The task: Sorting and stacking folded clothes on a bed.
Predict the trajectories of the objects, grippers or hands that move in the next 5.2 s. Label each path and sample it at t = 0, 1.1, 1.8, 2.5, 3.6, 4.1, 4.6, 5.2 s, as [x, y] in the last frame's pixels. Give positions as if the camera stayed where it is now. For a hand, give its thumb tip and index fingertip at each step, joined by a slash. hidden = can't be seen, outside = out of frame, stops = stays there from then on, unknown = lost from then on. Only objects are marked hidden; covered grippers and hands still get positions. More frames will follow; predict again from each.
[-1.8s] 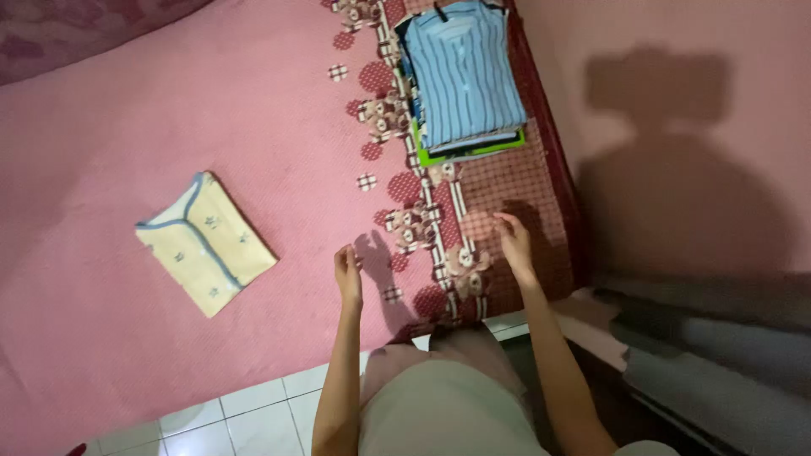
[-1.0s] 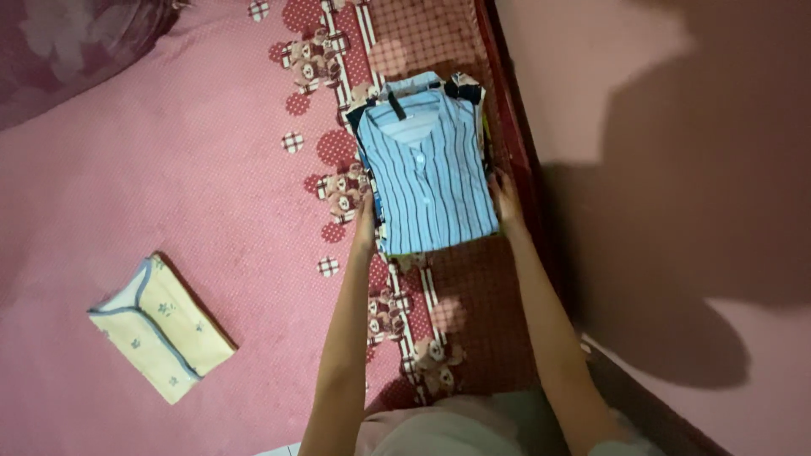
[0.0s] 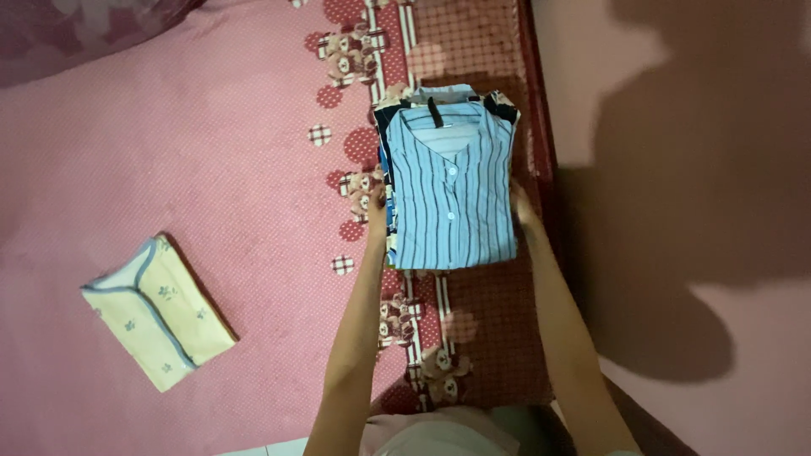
blue striped folded shirt: [451, 187] [347, 242] [316, 243] [298, 228] [272, 283] [236, 360] [140, 390] [112, 340]
navy folded shirt with blue circles: [387, 117] [270, 197] [294, 253] stops
light blue checked collared shirt: [444, 92] [326, 157] [277, 169] stops
stack of black and green folded clothes: [451, 209] [367, 254] [372, 244] stops
left hand: [394, 194]/[390, 183] [298, 272]/[303, 258] [278, 322]/[284, 318] [276, 282]/[281, 282] [242, 317]/[226, 273] [192, 394]/[180, 349] [98, 433]/[79, 393] [95, 377]/[58, 358]
right hand: [504, 183]/[500, 166] [412, 244]/[424, 223] [403, 305]/[405, 295] [315, 303]/[315, 290] [300, 316]/[300, 266] [270, 375]/[264, 326] [168, 399]/[155, 357] [136, 353]/[108, 329]

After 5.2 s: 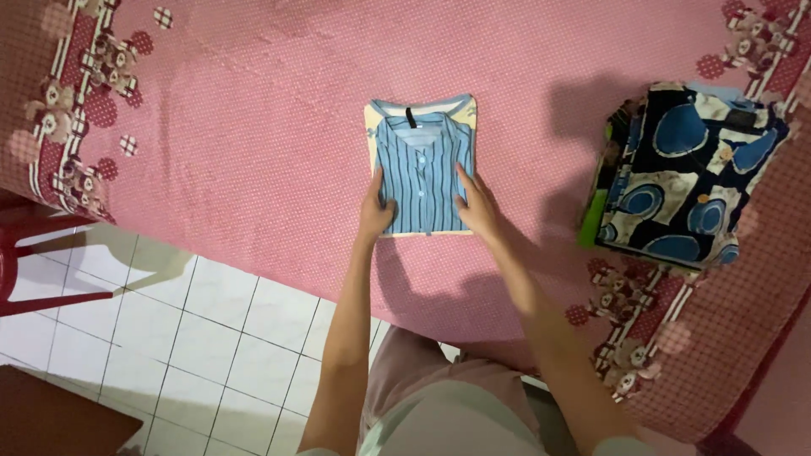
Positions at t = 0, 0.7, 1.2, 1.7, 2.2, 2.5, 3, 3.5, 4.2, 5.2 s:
navy folded shirt with blue circles: [686, 175] [686, 175] [686, 175] [686, 175] [686, 175] [686, 175] [686, 175] [686, 175] [698, 186] [713, 216]
left hand: [391, 199]/[377, 166] [383, 191]/[374, 185] [383, 164]/[385, 141] [417, 186]/[401, 160] [405, 181]/[391, 156] [394, 158]/[373, 138] [473, 215]/[469, 209] [586, 225]/[572, 218] [596, 229]/[576, 213] [636, 222]/[640, 187]
right hand: [457, 195]/[460, 161] [456, 188]/[467, 176] [463, 168]/[456, 140] [434, 184]/[450, 159] [435, 178]/[448, 152] [458, 156]/[466, 129] [595, 207]/[605, 193] [644, 252]/[639, 243] [708, 259]/[667, 255] [706, 243]/[726, 204]

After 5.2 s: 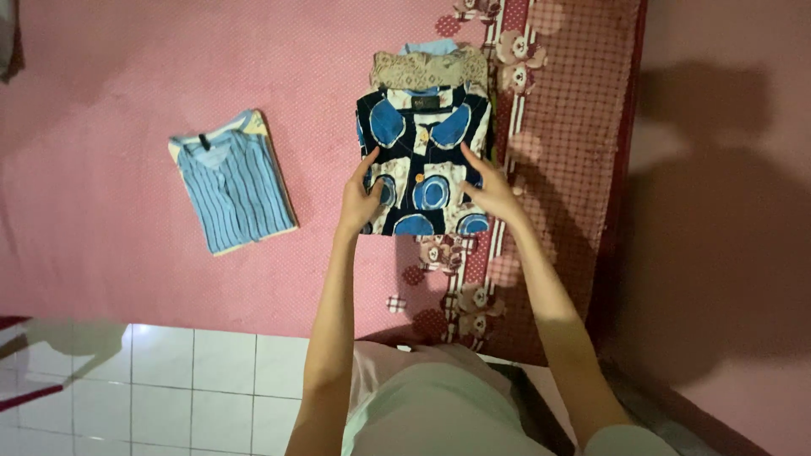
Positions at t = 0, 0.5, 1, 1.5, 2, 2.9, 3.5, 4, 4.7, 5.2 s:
blue striped folded shirt: [233, 189] [233, 189] [233, 189] [233, 189] [233, 189] [233, 189] [233, 189] [233, 189] [199, 179] [189, 139]
yellow folded top with blue trim: [221, 130] [221, 130] [221, 130] [221, 130] [221, 130] [221, 130] [221, 130] [221, 130] [191, 121] [174, 77]
navy folded shirt with blue circles: [422, 161] [336, 238] [322, 263] [325, 259] [335, 269] [328, 282] [277, 251] [274, 244] stops
left hand: [381, 182]/[375, 148] [304, 259]/[296, 229] [301, 287]/[274, 273] [299, 300]/[299, 303] [305, 306]/[305, 310] [282, 281]/[272, 251] [224, 242]/[191, 225] [180, 201]/[167, 205] [159, 165]/[159, 159] [147, 144]/[137, 138]
right hand: [457, 184]/[461, 142] [378, 250]/[370, 213] [368, 266]/[374, 238] [374, 272]/[385, 271] [378, 287]/[391, 283] [361, 263]/[339, 233] [302, 221]/[281, 195] [243, 174]/[249, 154] [221, 148]/[226, 127] [238, 128]/[254, 106]

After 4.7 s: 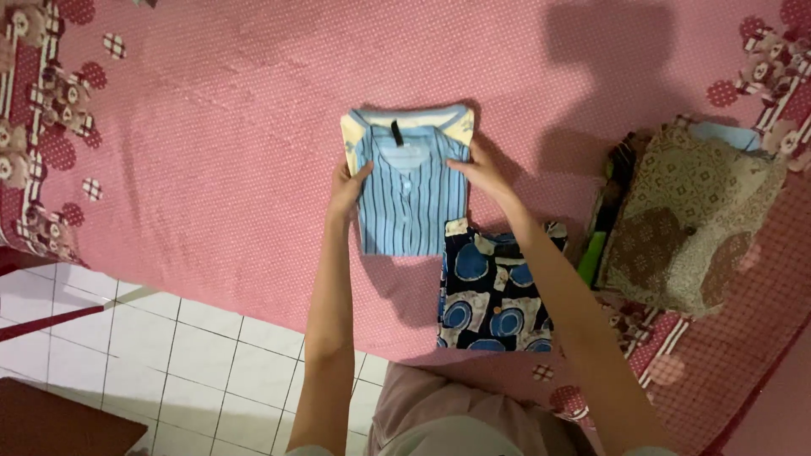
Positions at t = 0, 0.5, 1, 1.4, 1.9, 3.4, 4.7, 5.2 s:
blue striped folded shirt: [409, 189] [407, 141] [426, 168] stops
yellow folded top with blue trim: [409, 120] [404, 67] [396, 65] stops
beige and brown batik folded shirt: [688, 218] [688, 218] [688, 218] [688, 218] [688, 218] [653, 289] [520, 281] [522, 290]
left hand: [372, 163]/[368, 156] [365, 138]/[348, 127] [366, 221]/[353, 215] [467, 259]/[467, 258] [585, 255]/[585, 255] [585, 286]/[588, 243] [465, 320]/[446, 301] [461, 324]/[449, 309]
right hand: [446, 161]/[451, 138] [452, 138]/[473, 117] [492, 202]/[501, 184] [625, 287]/[619, 274] [643, 280]/[625, 267] [682, 323]/[698, 271] [546, 314]/[549, 310] [546, 323]/[549, 312]

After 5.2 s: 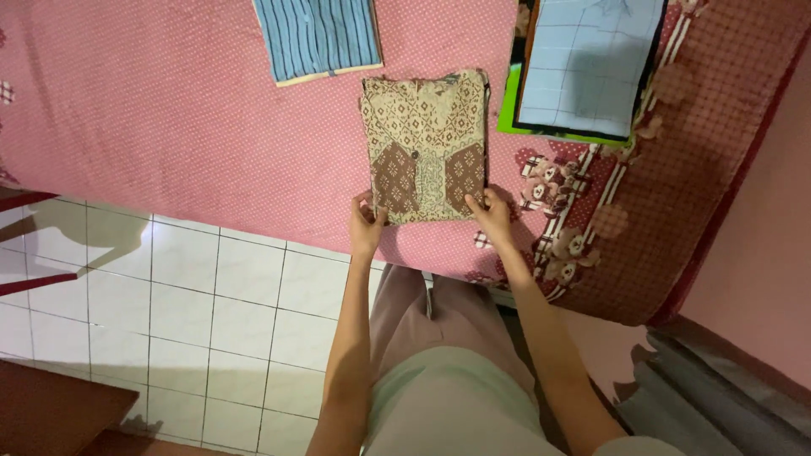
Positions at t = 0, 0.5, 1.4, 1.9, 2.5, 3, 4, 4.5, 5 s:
beige and brown batik folded shirt: [426, 149] [425, 152] [395, 156] stops
light blue checked collared shirt: [588, 61] [588, 61] [588, 61] [588, 61] [571, 60] [564, 66] [319, 128] [165, 136] [183, 122]
left hand: [385, 209]/[372, 195] [383, 177]/[365, 172] [420, 148]/[412, 134] [494, 140]/[495, 138] [496, 105]/[481, 86] [493, 100]/[500, 54] [293, 157]/[277, 118] [158, 176]/[126, 145] [200, 184]/[208, 199]
right hand: [466, 196]/[472, 190] [464, 167]/[486, 142] [517, 147]/[524, 135] [536, 150]/[524, 147] [588, 122]/[604, 99] [574, 110]/[589, 66] [381, 147]/[363, 106] [233, 141]/[193, 104] [247, 146]/[244, 130]

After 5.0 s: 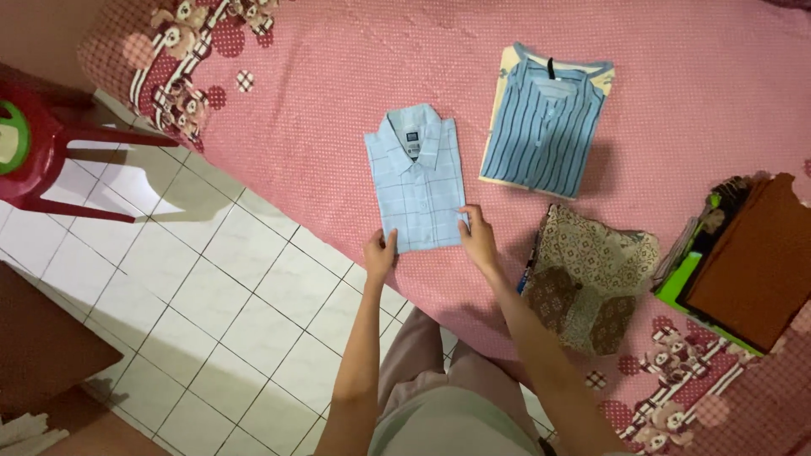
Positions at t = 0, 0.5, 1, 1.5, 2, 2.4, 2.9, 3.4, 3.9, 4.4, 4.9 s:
brown buttoned folded cardigan: [753, 263] [753, 263] [753, 263] [753, 263] [766, 262] [755, 261] [763, 270] [671, 291] [513, 256] [389, 213] [293, 181]
left hand: [395, 230]/[389, 243] [387, 234]/[376, 238] [489, 246]/[485, 244] [652, 290]/[649, 289] [661, 281]/[653, 278] [664, 246]/[655, 248] [706, 239]/[698, 226] [620, 264]/[613, 251] [469, 243]/[465, 230] [354, 215]/[350, 203] [262, 187]/[254, 183]
right hand: [458, 220]/[463, 208] [471, 224]/[480, 202] [596, 268]/[601, 258] [707, 319]/[705, 309] [750, 336]/[728, 327] [782, 305]/[793, 288] [767, 307]/[794, 274] [679, 321]/[702, 287] [540, 279]/[549, 241] [430, 232]/[423, 196] [344, 200]/[328, 166]

